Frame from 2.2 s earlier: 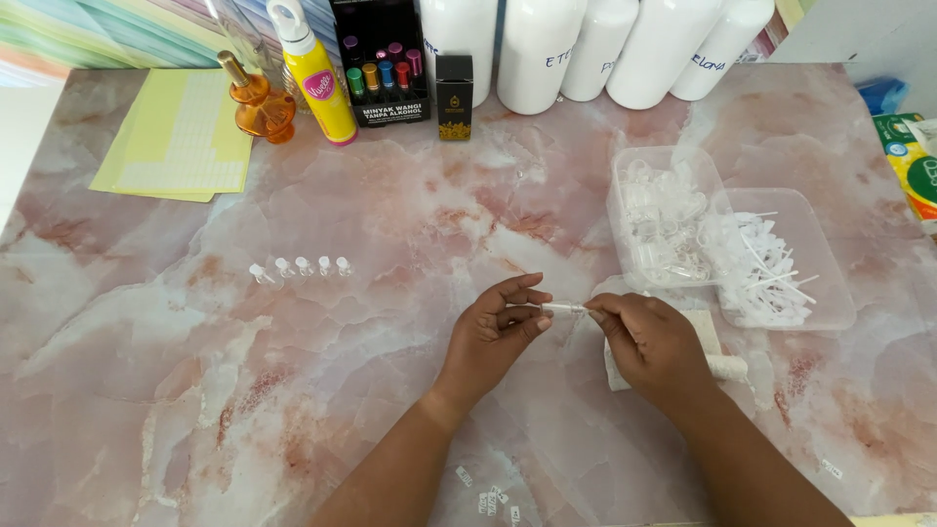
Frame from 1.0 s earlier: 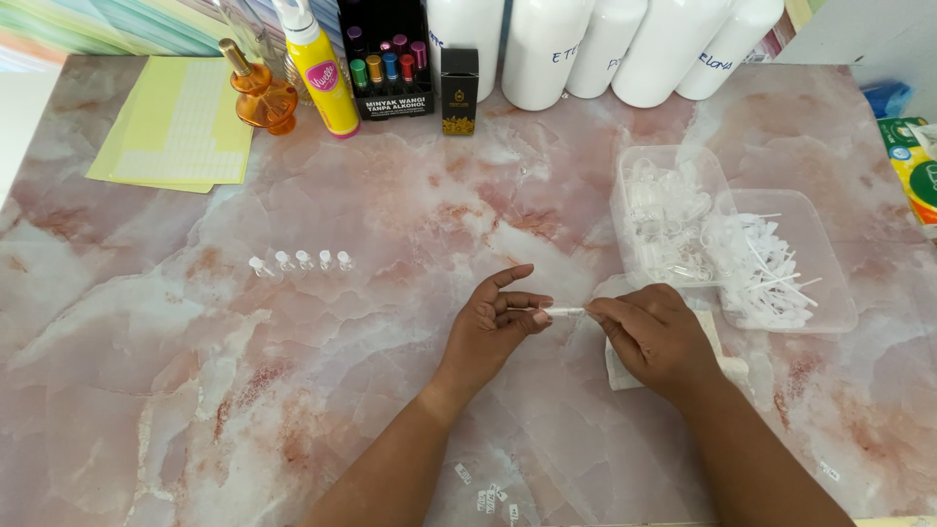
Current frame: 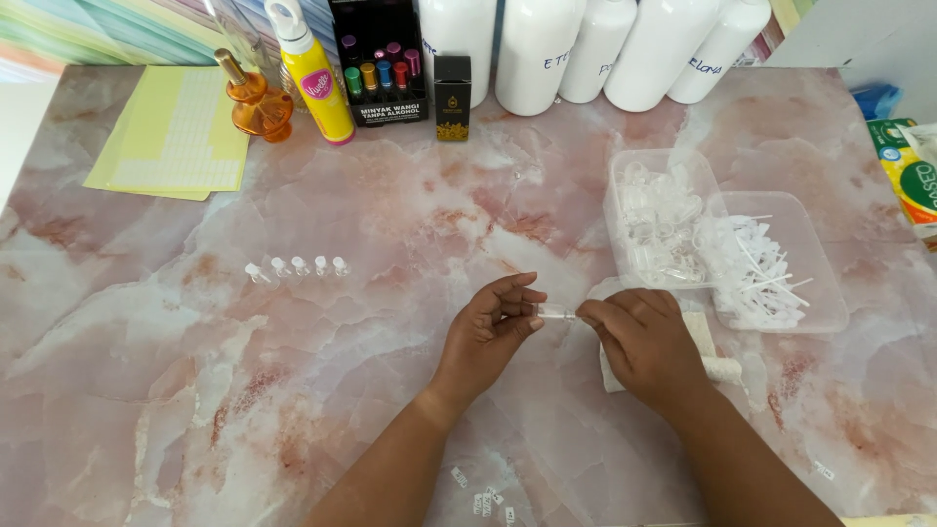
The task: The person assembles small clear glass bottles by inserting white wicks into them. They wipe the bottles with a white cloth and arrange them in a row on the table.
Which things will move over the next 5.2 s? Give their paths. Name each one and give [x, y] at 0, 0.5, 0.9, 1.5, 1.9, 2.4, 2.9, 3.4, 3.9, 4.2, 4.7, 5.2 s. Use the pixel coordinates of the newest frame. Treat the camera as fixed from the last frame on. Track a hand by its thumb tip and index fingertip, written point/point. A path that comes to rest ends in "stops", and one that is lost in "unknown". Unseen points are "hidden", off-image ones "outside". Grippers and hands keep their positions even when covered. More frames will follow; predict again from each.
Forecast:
left hand: [542, 318]/[535, 276] [549, 325]/[543, 292] [546, 321]/[540, 300] [535, 310]/[535, 339] [528, 303]/[530, 347] [521, 301]/[529, 343] [532, 303]/[531, 352] [535, 308]/[536, 333] [546, 317]/[544, 295] [546, 316]/[546, 293] stops
right hand: [601, 320]/[582, 311] [590, 316]/[581, 304] [583, 315]/[573, 314] [574, 321]/[565, 321] [575, 319]/[566, 320] [574, 322]/[563, 328] [574, 330]/[568, 321] [575, 316]/[567, 321] [584, 312]/[579, 314] [583, 314]/[576, 318] [578, 323]/[573, 327] [588, 308]/[576, 313]

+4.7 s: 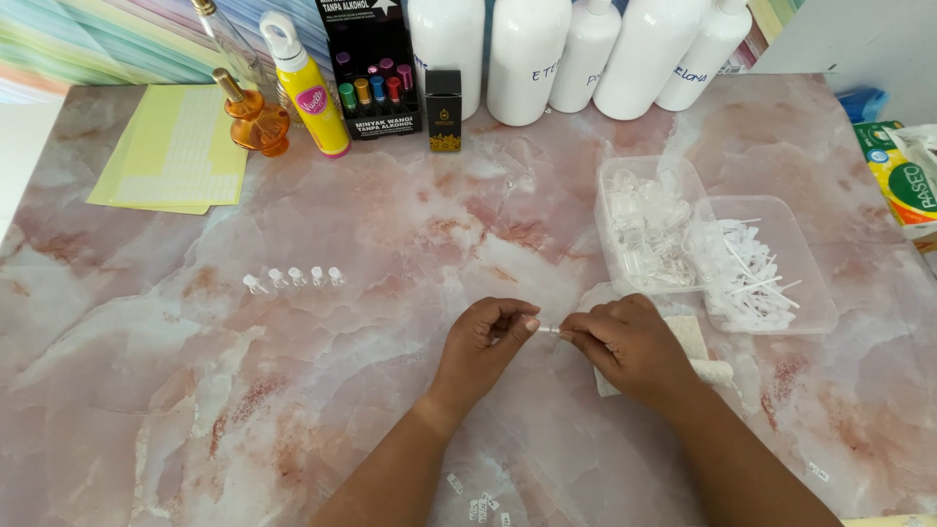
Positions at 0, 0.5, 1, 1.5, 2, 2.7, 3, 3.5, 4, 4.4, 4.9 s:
white cotton swab: [561, 331] [569, 320] [563, 323] [566, 317] [567, 318] [563, 326] [567, 319] [565, 330] [569, 313] [566, 321] [562, 327]
right hand: [568, 330]/[564, 334] [577, 314]/[565, 319] [573, 322]/[570, 323] [575, 320]/[573, 316] [576, 319]/[572, 319] [573, 322]/[567, 324] [578, 325]/[574, 315] [573, 321]/[559, 325] [579, 323]/[575, 313] [575, 322]/[569, 320] [568, 326]/[565, 323]

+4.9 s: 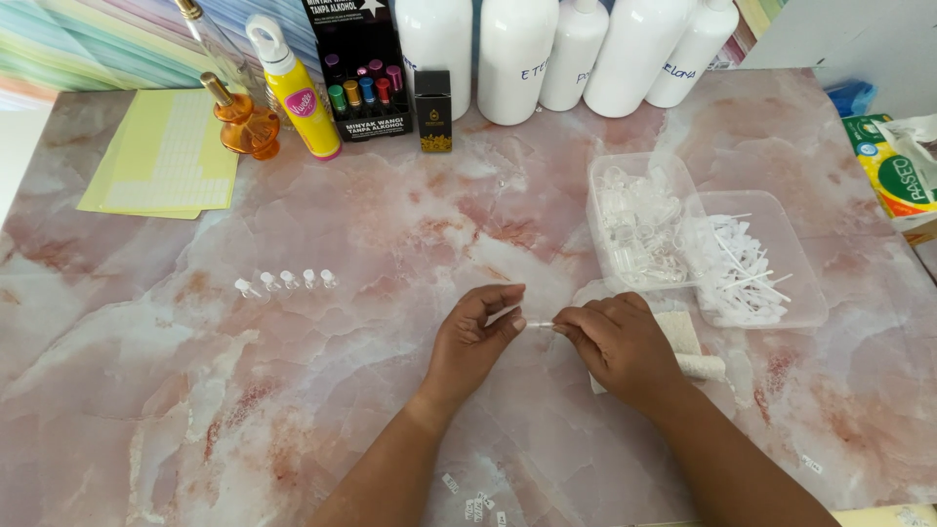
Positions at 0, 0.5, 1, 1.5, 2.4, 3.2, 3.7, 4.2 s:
left hand: [523, 318]/[520, 289] [530, 327]/[528, 301] [528, 324]/[525, 298] [523, 318]/[521, 304] [542, 339]/[538, 318] [532, 329]/[535, 309] [530, 327]/[536, 310] [537, 339]/[535, 314]
right hand: [561, 324]/[558, 321] [569, 323]/[559, 322] [574, 311]/[566, 313] [572, 325]/[566, 320] [569, 328]/[572, 305] [568, 321]/[570, 320] stops

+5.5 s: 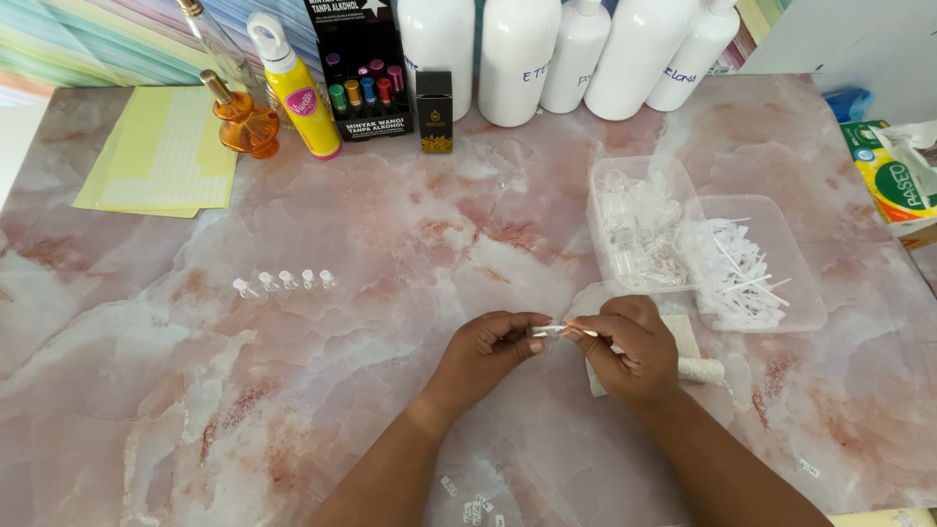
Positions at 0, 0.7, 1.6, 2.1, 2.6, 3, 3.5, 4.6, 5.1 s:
small clear glass bottle: [545, 331] [536, 324] [535, 331] [532, 329] [534, 328] [532, 330] [526, 327] [533, 332] [540, 335]
white cotton swab: [570, 329] [597, 312] [575, 322] [571, 312] [570, 339] [575, 321] [567, 334] stops
left hand: [547, 345]/[548, 322] [538, 339]/[534, 313] [539, 342]/[540, 315] [538, 339]/[534, 312] [540, 340]/[535, 313] [535, 337]/[534, 314] [538, 340]/[530, 313] [535, 342]/[536, 311] [542, 356]/[539, 322]
right hand: [574, 326]/[573, 319] [604, 308]/[598, 310] [584, 309]/[575, 326] [583, 302]/[575, 309] [568, 338]/[567, 334] [575, 317]/[578, 314] [573, 341]/[567, 336] [563, 330]/[568, 330] [567, 332]/[568, 327]

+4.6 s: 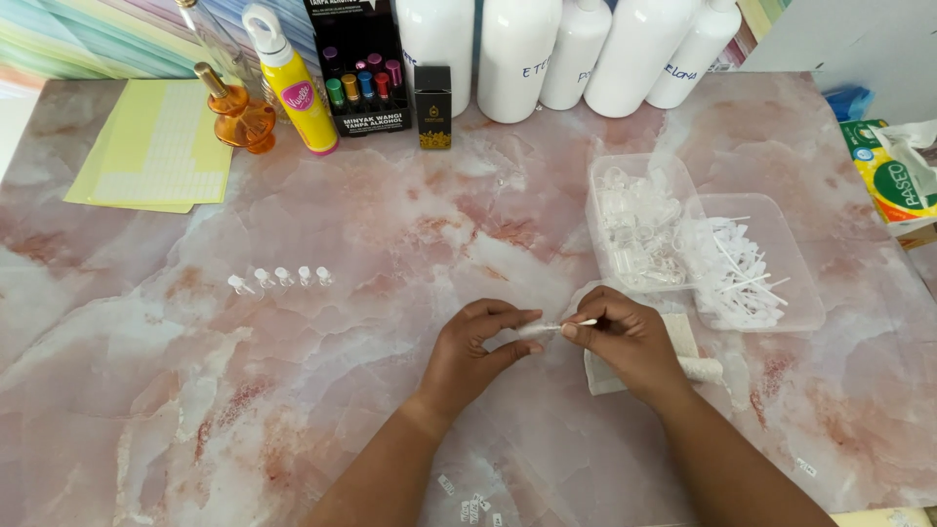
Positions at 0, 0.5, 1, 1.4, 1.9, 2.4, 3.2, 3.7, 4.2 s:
small clear glass bottle: [533, 329] [540, 333] [542, 338] [535, 331] [537, 329] [528, 325] [530, 323] [503, 293] [501, 295]
white cotton swab: [564, 326] [563, 330] [565, 334] [561, 337] [563, 335] [574, 316] [573, 316] [570, 290] [557, 289]
white cloth: [676, 353] [676, 353] [676, 353] [676, 353] [676, 353] [676, 353] [676, 353] [676, 353] [626, 357]
left hand: [535, 340]/[536, 308] [542, 354]/[539, 320] [544, 353]/[544, 318] [535, 338]/[540, 312] [540, 346]/[540, 313] [535, 338]/[535, 310] [534, 336]/[534, 309] [510, 306]/[506, 278] [506, 310]/[501, 276]
right hand: [563, 328]/[568, 327] [567, 330]/[568, 325] [565, 336]/[569, 331] [557, 332]/[560, 333] [560, 331]/[565, 330] [578, 310]/[585, 313] [573, 315]/[578, 317] [576, 298]/[570, 289] [615, 357]/[620, 341]

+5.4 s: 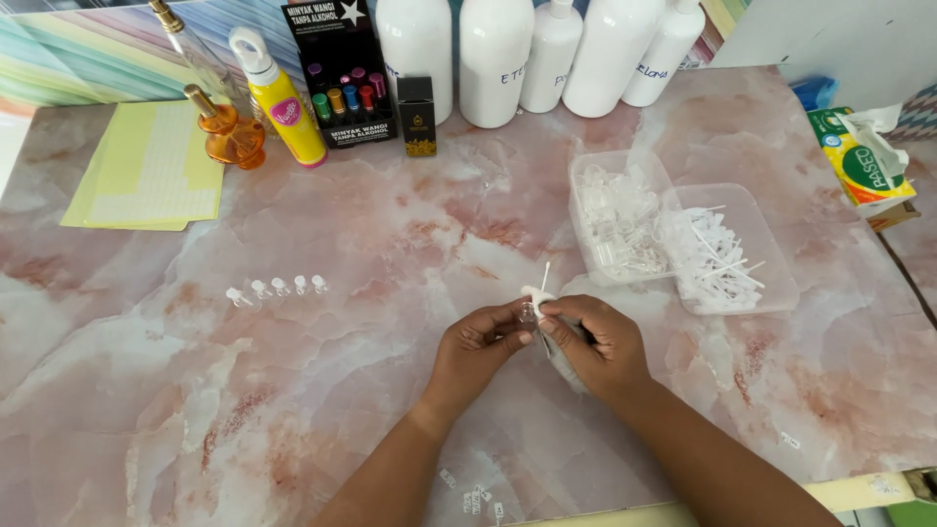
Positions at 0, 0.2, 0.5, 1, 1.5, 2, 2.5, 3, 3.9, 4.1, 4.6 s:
white cloth: [556, 346] [545, 330] [559, 350] [546, 323] [547, 336] [550, 341] [552, 347] [549, 346] [548, 341] [544, 336] [543, 357]
left hand: [536, 337]/[528, 304] [527, 327]/[524, 295] [527, 329]/[527, 291] [508, 319]/[514, 285] [518, 322]/[517, 291] [510, 312]/[517, 292] [528, 328]/[521, 296] [524, 325]/[517, 293] [522, 324]/[523, 291] [532, 334]/[520, 296] [522, 319]/[522, 292]
right hand: [546, 322]/[543, 311] [538, 332]/[532, 321] [544, 316]/[538, 305] [533, 327]/[526, 305] [532, 323]/[529, 308] [538, 317]/[535, 305] [537, 316]/[533, 303] [535, 318]/[532, 304] [540, 319]/[532, 303] [537, 322]/[527, 310] [536, 313]/[529, 298]

